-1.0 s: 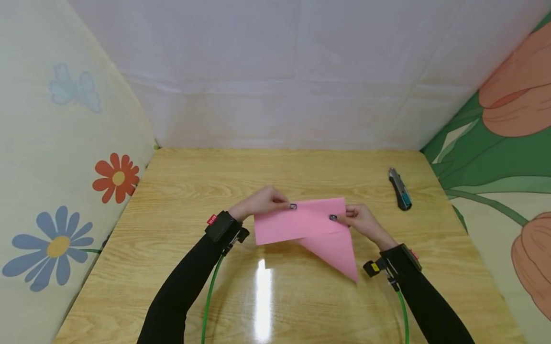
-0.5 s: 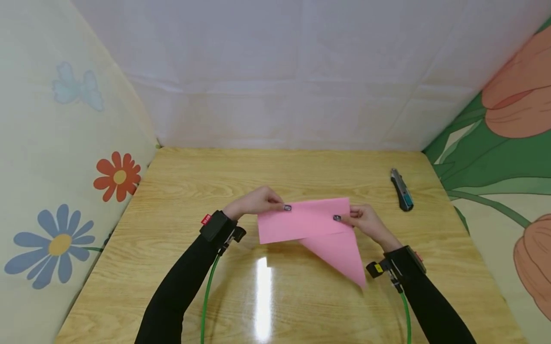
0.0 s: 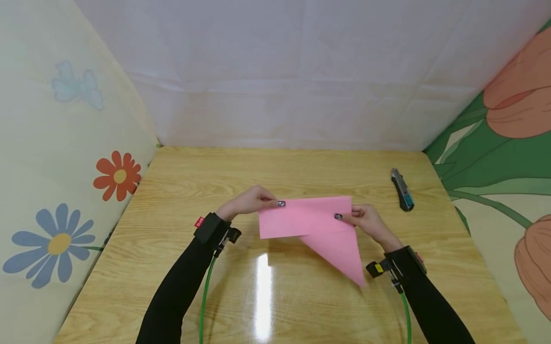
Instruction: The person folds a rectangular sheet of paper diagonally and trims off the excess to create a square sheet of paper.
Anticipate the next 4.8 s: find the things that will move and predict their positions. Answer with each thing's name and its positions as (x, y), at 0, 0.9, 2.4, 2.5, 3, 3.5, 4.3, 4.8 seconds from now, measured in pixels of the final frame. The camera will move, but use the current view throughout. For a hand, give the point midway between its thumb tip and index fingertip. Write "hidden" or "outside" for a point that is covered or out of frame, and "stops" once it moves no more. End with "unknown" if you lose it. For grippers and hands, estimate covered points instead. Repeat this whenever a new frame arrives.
left hand: (271, 207) (269, 204) (260, 198) (259, 198) (259, 202) (261, 189) (264, 191) (263, 196)
right hand: (333, 215) (333, 214) (339, 204) (341, 203) stops

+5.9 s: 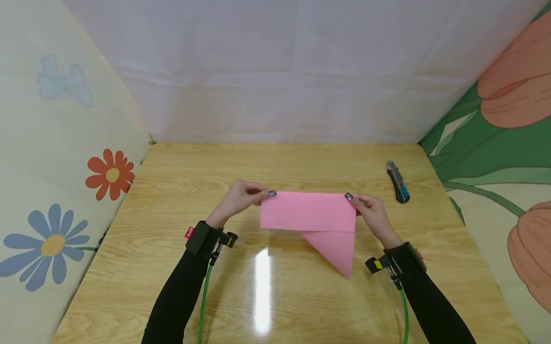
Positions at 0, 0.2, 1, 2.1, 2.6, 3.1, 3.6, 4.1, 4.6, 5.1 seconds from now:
pink sheet of paper: (318, 223) (317, 225) (315, 233) (311, 224) (307, 204) (308, 218) (311, 228) (310, 231) (317, 235) (313, 243)
left hand: (261, 195) (261, 196) (271, 207) (278, 195) (283, 202) (286, 204) (282, 194) stops
right hand: (343, 199) (341, 200) (327, 208) (311, 204) (320, 194) (313, 203) (307, 209) stops

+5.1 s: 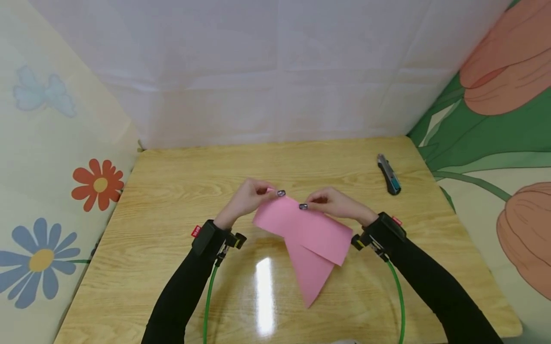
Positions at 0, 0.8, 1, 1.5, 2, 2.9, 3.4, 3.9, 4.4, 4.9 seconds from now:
pink sheet of paper: (307, 241) (310, 241) (308, 239) (306, 236) (306, 233) (308, 233) (309, 233) (297, 234) (289, 225) (291, 218)
left hand: (271, 195) (277, 205) (279, 204) (277, 204) (273, 204) (266, 203) (259, 201) (252, 192) (252, 189) (286, 232)
right hand: (297, 208) (291, 208) (289, 206) (290, 204) (298, 203) (314, 202) (316, 202) (320, 214) (314, 223) (309, 231)

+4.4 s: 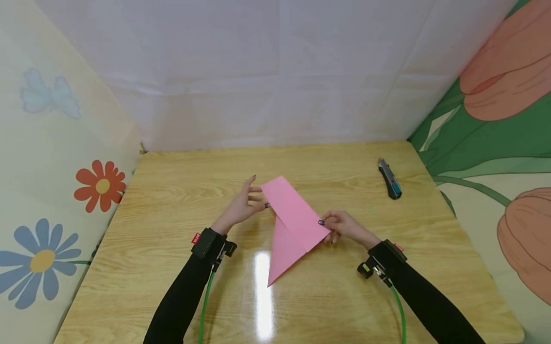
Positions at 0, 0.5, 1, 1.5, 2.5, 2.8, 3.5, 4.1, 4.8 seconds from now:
black and silver utility knife: (390, 179) (390, 179) (390, 179) (389, 177) (388, 177) (388, 178) (351, 187) (335, 213) (333, 221)
left hand: (254, 191) (288, 235) (287, 242) stops
right hand: (315, 226) (310, 234) (324, 227) (382, 181) (389, 188) (386, 189) (343, 195) (328, 220) (326, 228)

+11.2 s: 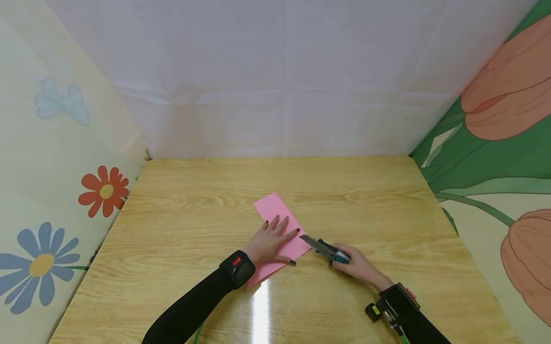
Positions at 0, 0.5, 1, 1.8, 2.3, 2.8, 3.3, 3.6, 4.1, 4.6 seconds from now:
right hand: (321, 259) (321, 259) (322, 259) (327, 259) (325, 265) (325, 268) (325, 267) (327, 267) stops

